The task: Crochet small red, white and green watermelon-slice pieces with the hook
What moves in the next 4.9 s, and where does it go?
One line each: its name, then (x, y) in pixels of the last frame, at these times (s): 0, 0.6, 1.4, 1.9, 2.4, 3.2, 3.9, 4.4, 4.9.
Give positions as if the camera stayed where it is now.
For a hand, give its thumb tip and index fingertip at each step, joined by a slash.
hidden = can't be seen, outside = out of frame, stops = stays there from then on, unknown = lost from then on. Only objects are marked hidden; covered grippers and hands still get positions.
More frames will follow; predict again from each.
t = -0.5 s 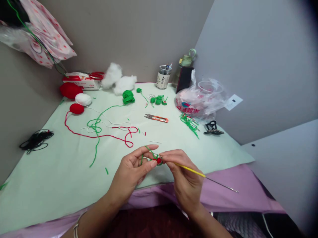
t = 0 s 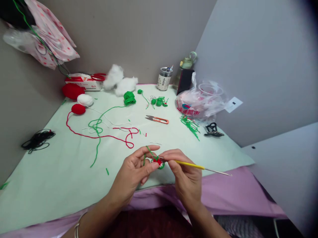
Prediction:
yellow-handled crochet hook: (191, 165) (193, 170) (191, 158) (198, 161) (197, 166) (196, 166) (187, 198) (200, 168) (197, 171)
left hand: (162, 161)/(159, 148) (163, 165)/(155, 139) (160, 162)/(155, 140) (160, 161)/(157, 148) (159, 162)/(153, 139) (159, 163)/(154, 155) (159, 161)/(154, 154) (160, 163)/(155, 161) (160, 161)/(154, 161)
right hand: (168, 159)/(163, 160) (168, 161)/(161, 161) (174, 156)/(169, 157) (178, 158)/(172, 160) (173, 162)/(168, 164) (173, 162)/(166, 163) (166, 172)/(157, 166) (176, 162)/(169, 163) (171, 164)/(165, 165)

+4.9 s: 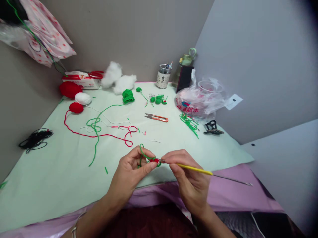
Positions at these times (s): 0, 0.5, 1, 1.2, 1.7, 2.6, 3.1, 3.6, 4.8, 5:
yellow-handled crochet hook: (196, 169) (197, 186) (200, 174) (198, 175) (192, 187) (192, 178) (189, 181) (187, 176) (191, 198) (193, 201)
crocheted watermelon slice with green yarn tail: (156, 161) (157, 163) (156, 163) (156, 163) (155, 161) (153, 161) (153, 161) (156, 164) (149, 157) (149, 159)
left hand: (158, 160)/(153, 159) (161, 162)/(156, 148) (159, 159)/(152, 157) (159, 160)/(153, 158) (159, 163)/(152, 154) (156, 158)/(150, 155) (157, 161)/(149, 154) (160, 161)/(153, 145) (147, 160)/(139, 140) (149, 159)/(142, 138)
right hand: (170, 163)/(163, 164) (168, 167)/(161, 164) (172, 163)/(166, 163) (171, 165)/(163, 166) (164, 166)/(157, 165) (166, 165)/(159, 164) (163, 164)/(155, 162) (162, 162)/(155, 160) (168, 177)/(155, 172) (166, 177)/(155, 172)

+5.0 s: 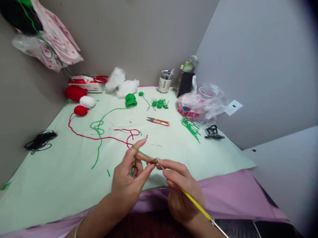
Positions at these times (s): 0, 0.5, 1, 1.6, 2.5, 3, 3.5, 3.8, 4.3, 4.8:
yellow-handled crochet hook: (196, 204) (196, 199) (196, 212) (190, 213) (194, 196) (191, 203) (192, 161) (193, 173) (191, 166) (184, 188)
crocheted watermelon slice with green yarn tail: (153, 162) (153, 160) (153, 161) (154, 163) (152, 160) (151, 161) (153, 164) (160, 166) (158, 166) (156, 172)
left hand: (153, 162)/(146, 141) (151, 160)/(143, 139) (148, 163)/(144, 143) (156, 164)/(147, 142) (156, 159)/(148, 137) (154, 160)/(148, 137) (155, 164)/(155, 145) (160, 164)/(157, 148) (159, 161)/(155, 144) (160, 161)/(157, 143)
right hand: (169, 180)/(160, 175) (169, 179)/(158, 175) (168, 182)/(156, 181) (162, 178)/(152, 177) (168, 175)/(158, 171) (168, 177)/(156, 174) (174, 162)/(168, 164) (168, 163)/(161, 163) (169, 161)/(163, 162) (165, 168)/(157, 164)

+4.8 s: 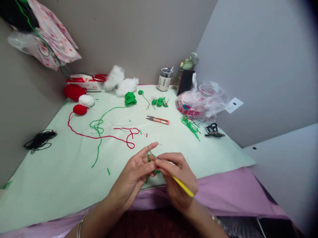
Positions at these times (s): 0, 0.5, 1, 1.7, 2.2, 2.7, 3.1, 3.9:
yellow-handled crochet hook: (183, 186) (182, 180) (174, 181) (183, 168) (181, 160) (169, 185) (183, 157) (190, 162)
crocheted watermelon slice with green yarn tail: (155, 171) (157, 168) (153, 165) (151, 164) (152, 168) (150, 168) (150, 170) (148, 169)
left hand: (159, 159)/(157, 141) (157, 158)/(156, 143) (156, 156)/(155, 143) (154, 154)/(156, 143) (155, 159)/(156, 142) (153, 153)/(156, 144) (156, 157)/(155, 142) (152, 156)/(149, 154)
right hand: (164, 167)/(155, 162) (165, 162)/(157, 158) (158, 161)/(148, 159) (163, 157)/(156, 154) (161, 154)/(154, 156) (158, 163)/(147, 158) (164, 153)/(156, 154) (170, 156)/(161, 157)

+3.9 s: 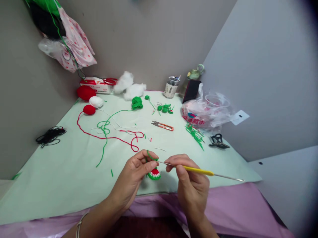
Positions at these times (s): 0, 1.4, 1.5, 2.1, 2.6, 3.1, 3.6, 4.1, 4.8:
yellow-handled crochet hook: (197, 171) (190, 167) (187, 173) (184, 168) (194, 111) (153, 122) (146, 129) (149, 123) (146, 126)
crocheted watermelon slice with green yarn tail: (155, 174) (155, 175) (155, 175) (158, 173) (146, 151) (140, 136) (137, 133) (141, 129) (141, 133)
left hand: (160, 161)/(156, 159) (161, 161)/(159, 146) (161, 161)/(158, 146) (164, 162)/(162, 149) (155, 140)/(148, 138) (148, 126)/(143, 127) (141, 126)/(137, 127) (142, 129)/(138, 128) (141, 131)/(136, 132)
right hand: (177, 162)/(169, 163) (168, 162)/(161, 161) (164, 165)/(157, 161) (164, 159)/(158, 157) (182, 105)/(179, 106) (146, 126)/(148, 129) (139, 134)/(139, 128) (142, 127)/(144, 130) (142, 131)/(142, 132)

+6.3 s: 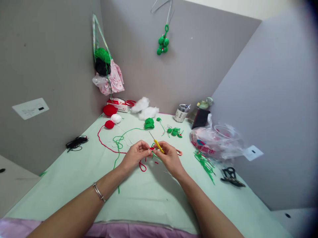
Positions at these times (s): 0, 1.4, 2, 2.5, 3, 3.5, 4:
yellow-handled crochet hook: (158, 146) (155, 149) (156, 149) (156, 149) (158, 145) (182, 135) hidden
crocheted watermelon slice with green yarn tail: (153, 151) (149, 155) (149, 155) (150, 155) (155, 151) (179, 140) (192, 167)
left hand: (154, 150)/(149, 149) (152, 147)/(148, 149) (152, 150)/(150, 145) (146, 144)/(144, 141) (144, 139)/(141, 138) unknown
right hand: (152, 149)/(153, 148) (149, 155)/(152, 157) (148, 154)/(154, 156) (150, 155)/(154, 155) (154, 152)/(155, 151) (179, 139)/(177, 139) unknown

